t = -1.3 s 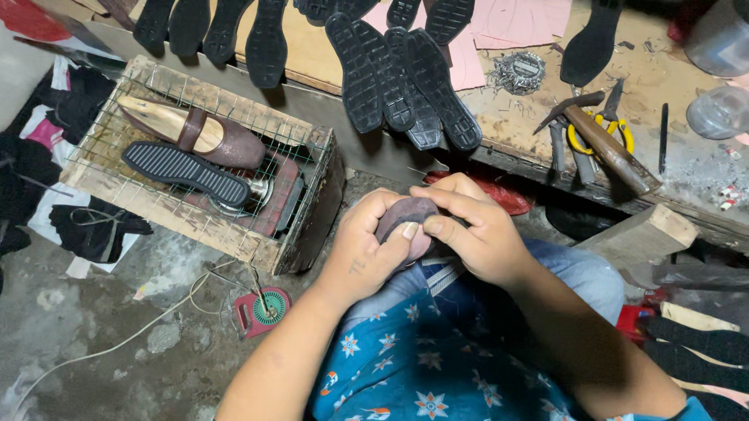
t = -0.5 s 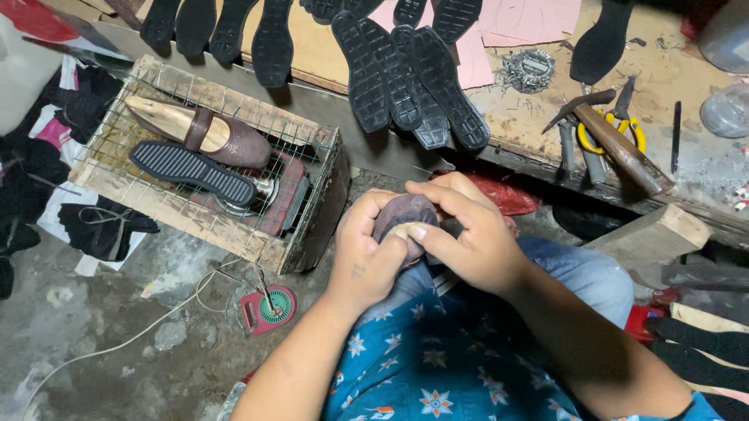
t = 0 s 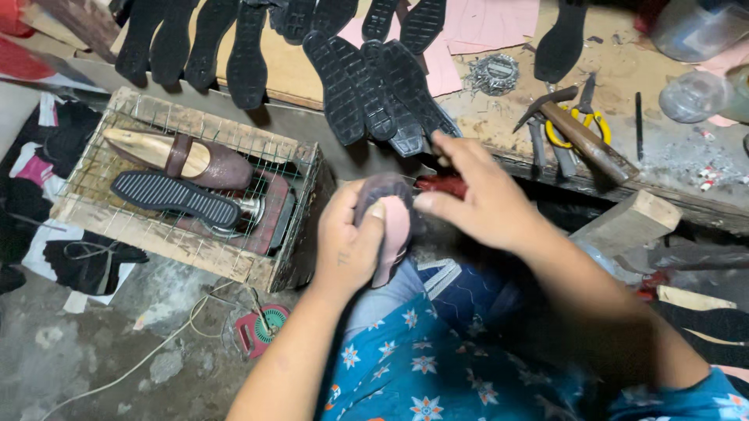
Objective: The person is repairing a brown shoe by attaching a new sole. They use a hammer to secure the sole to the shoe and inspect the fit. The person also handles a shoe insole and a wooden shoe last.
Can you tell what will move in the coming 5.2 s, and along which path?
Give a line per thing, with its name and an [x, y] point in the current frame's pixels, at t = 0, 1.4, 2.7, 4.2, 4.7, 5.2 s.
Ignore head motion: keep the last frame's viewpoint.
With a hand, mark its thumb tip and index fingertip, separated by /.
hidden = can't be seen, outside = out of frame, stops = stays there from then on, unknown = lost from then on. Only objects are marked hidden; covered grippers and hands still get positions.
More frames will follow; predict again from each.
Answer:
brown strap shoe on wooden last: [386, 225] [493, 262] [516, 267] [498, 261] [489, 266] [497, 251]
hammer with wooden handle: [579, 136] [629, 258] [621, 252] [604, 302] [577, 305] [645, 188]
left hand: [378, 208]/[382, 183] [538, 263]/[557, 238] [555, 277]/[563, 250] [536, 259]/[546, 232] [534, 259]/[545, 239] [520, 262]/[535, 218]
right hand: [431, 205]/[443, 143] [586, 250]/[585, 256] [573, 252]/[578, 260] [554, 289]/[573, 294] [556, 286]/[566, 297] [632, 181]/[646, 160]

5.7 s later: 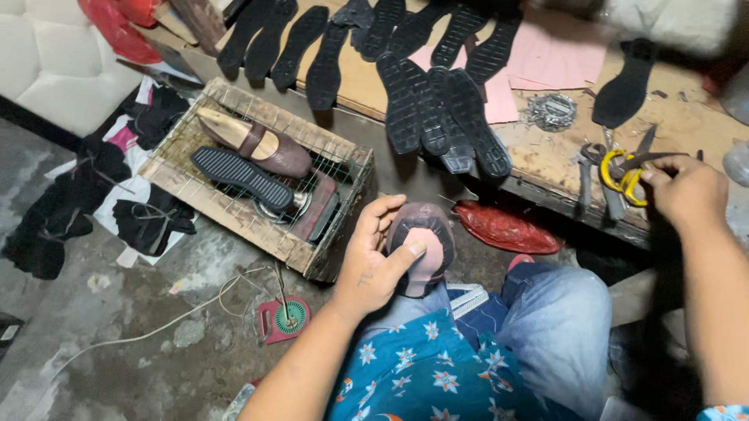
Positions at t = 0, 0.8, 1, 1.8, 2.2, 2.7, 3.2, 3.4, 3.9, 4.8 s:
brown strap shoe on wooden last: [421, 246] [473, 291] [465, 272] [247, 131] [243, 136] [255, 138] stops
brown strap shoe on wooden last: [254, 143] [255, 141] [263, 145] [236, 261] [249, 271] [262, 285] [314, 285] [357, 271] [414, 327] [438, 319]
black ribbed rubber sole: [242, 177] [242, 177] [242, 177] [242, 177] [242, 177] [227, 168] [447, 258] [482, 286] [509, 268] [509, 268]
hammer with wooden handle: [667, 173] [664, 192] stops
left hand: [419, 246]/[402, 200] [303, 143]/[261, 139] [241, 102]/[187, 124] [155, 249]/[179, 228] [182, 257]/[196, 239] [197, 275]/[225, 253] [299, 253]/[327, 245] [350, 246]/[381, 245] [411, 271]/[442, 290] [385, 292]/[396, 266]
right hand: [636, 162]/[653, 156] [501, 313]/[504, 292] [488, 284]/[485, 269] [249, 161]/[243, 114] [243, 168]/[241, 124] [242, 191]/[245, 170] [518, 234]/[502, 249] [547, 285]/[540, 304] [481, 344]/[484, 287] [582, 120]/[612, 105]

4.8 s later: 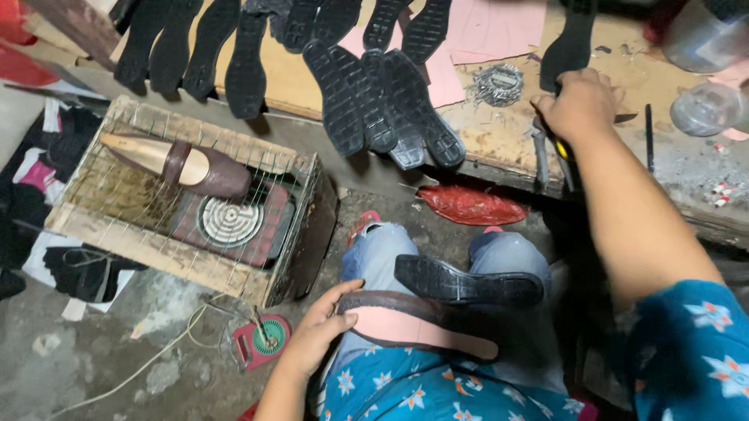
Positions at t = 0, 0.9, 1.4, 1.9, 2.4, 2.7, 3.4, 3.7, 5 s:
brown strap shoe on wooden last: [415, 326] [424, 323] [424, 323] [424, 323] [424, 323] [424, 323] [424, 323] [424, 323] [367, 260]
black ribbed rubber sole: [468, 283] [468, 283] [468, 283] [468, 283] [468, 283] [468, 283] [406, 304] [409, 299] [484, 331]
black ribbed rubber sole: [570, 49] [607, 87] [392, 199] [329, 208] [309, 214] [195, 237] [138, 220] [144, 218] [147, 226]
left hand: [352, 319]/[360, 285] [375, 259]/[370, 229] [383, 211]/[397, 177] [320, 218]/[316, 179] [308, 227]/[299, 189] [194, 235]/[167, 214] [137, 209]/[114, 199] [126, 203]/[119, 202] [352, 254]/[336, 211]
right hand: [529, 94]/[556, 73] [662, 102]/[655, 90] [460, 203]/[421, 187] [391, 275]/[377, 257] [386, 276]/[370, 253] [432, 258]/[420, 242] [470, 258]/[460, 249] [467, 265]/[461, 250] [496, 308]/[480, 238]

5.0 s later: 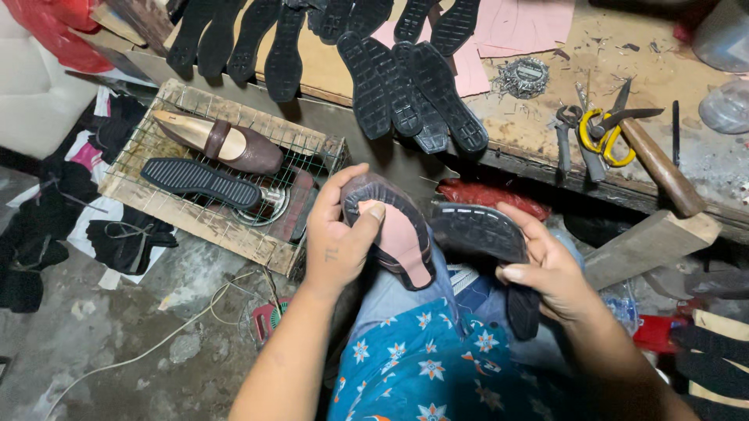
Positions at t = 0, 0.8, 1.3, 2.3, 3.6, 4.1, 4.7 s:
brown strap shoe on wooden last: [389, 228] [381, 226] [375, 217] [374, 216] [366, 220] [350, 221] [356, 249]
black ribbed rubber sole: [497, 251] [391, 275] [222, 246] [261, 219] [303, 204] [320, 190] [319, 209]
left hand: [378, 210]/[365, 170] [366, 216]/[372, 176] [377, 240]/[366, 184] [377, 230]/[372, 189] [365, 220]/[363, 189] [352, 220]/[335, 181] [321, 182]/[311, 161]
right hand: [511, 275]/[498, 212] [433, 270]/[423, 253] [405, 261]/[395, 246] [406, 261]/[395, 245] [399, 257]/[397, 246] [385, 251]/[386, 241] [395, 259]/[387, 253]

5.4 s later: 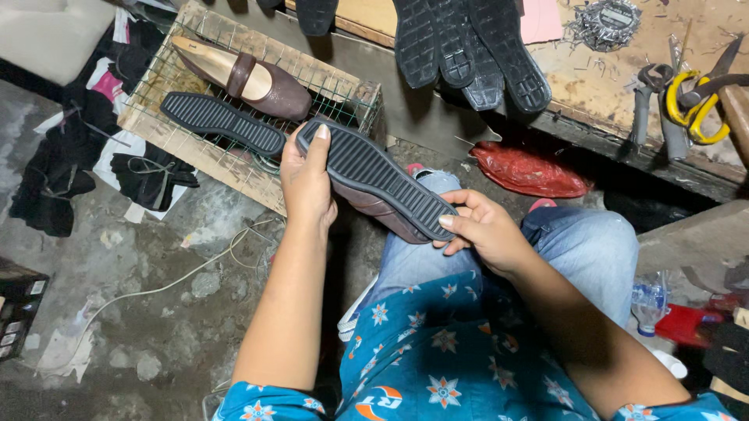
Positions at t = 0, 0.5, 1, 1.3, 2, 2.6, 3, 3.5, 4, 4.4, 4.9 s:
brown strap shoe on wooden last: [374, 205] [382, 213] [567, 266] [574, 287] [589, 296] [578, 296] [545, 274] [489, 255] [479, 253] [481, 254] [497, 250]
black ribbed rubber sole: [377, 178] [386, 190] [556, 294] [567, 316] [583, 323] [559, 320] [548, 317] [485, 309] [477, 304] [479, 304] [492, 307]
left hand: [320, 129]/[320, 120] [333, 155]/[320, 146] [474, 294]/[474, 261] [512, 336]/[523, 279] [552, 342]/[545, 301] [579, 290]/[546, 278] [621, 228]/[622, 250] [512, 203]/[525, 218] [504, 207]/[517, 221] [510, 232]/[523, 226] [520, 285]/[533, 224]
right hand: [444, 220]/[438, 203] [463, 238]/[461, 205] [656, 322]/[669, 288] [653, 335]/[656, 304] [655, 328]/[664, 299] [654, 338]/[664, 302] [624, 332]/[647, 284] [528, 300]/[542, 267] [518, 286]/[532, 257] [508, 286]/[526, 255] [517, 284]/[546, 244]

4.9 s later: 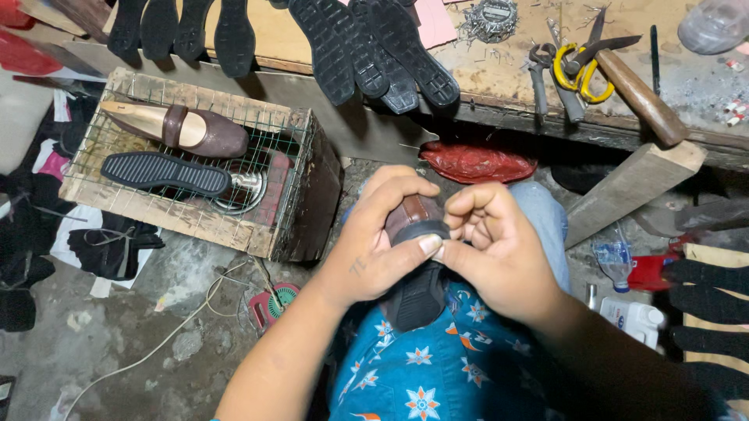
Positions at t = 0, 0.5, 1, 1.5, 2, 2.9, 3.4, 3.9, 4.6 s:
brown strap shoe on wooden last: [410, 222] [454, 222] [467, 216] [464, 221] [451, 237] [440, 226] [446, 225] [439, 229] [462, 225]
black ribbed rubber sole: [417, 275] [471, 240] [472, 239] [465, 242] [447, 257] [445, 250] [450, 248] [450, 247] [467, 249]
left hand: [433, 247]/[430, 191] [460, 255]/[459, 201] [459, 250]/[457, 201] [445, 246]/[451, 211] [382, 266]/[385, 240] [386, 249]/[386, 231] [388, 246]/[390, 228] [415, 256]/[392, 227] [445, 250]/[434, 216]
right hand: [439, 251]/[452, 208] [471, 251]/[469, 208] [470, 247]/[472, 225] [452, 249]/[461, 219] [403, 276]/[400, 246] [447, 259]/[448, 227] [446, 248]/[454, 237] [435, 256]/[443, 233] [474, 250]/[478, 233]

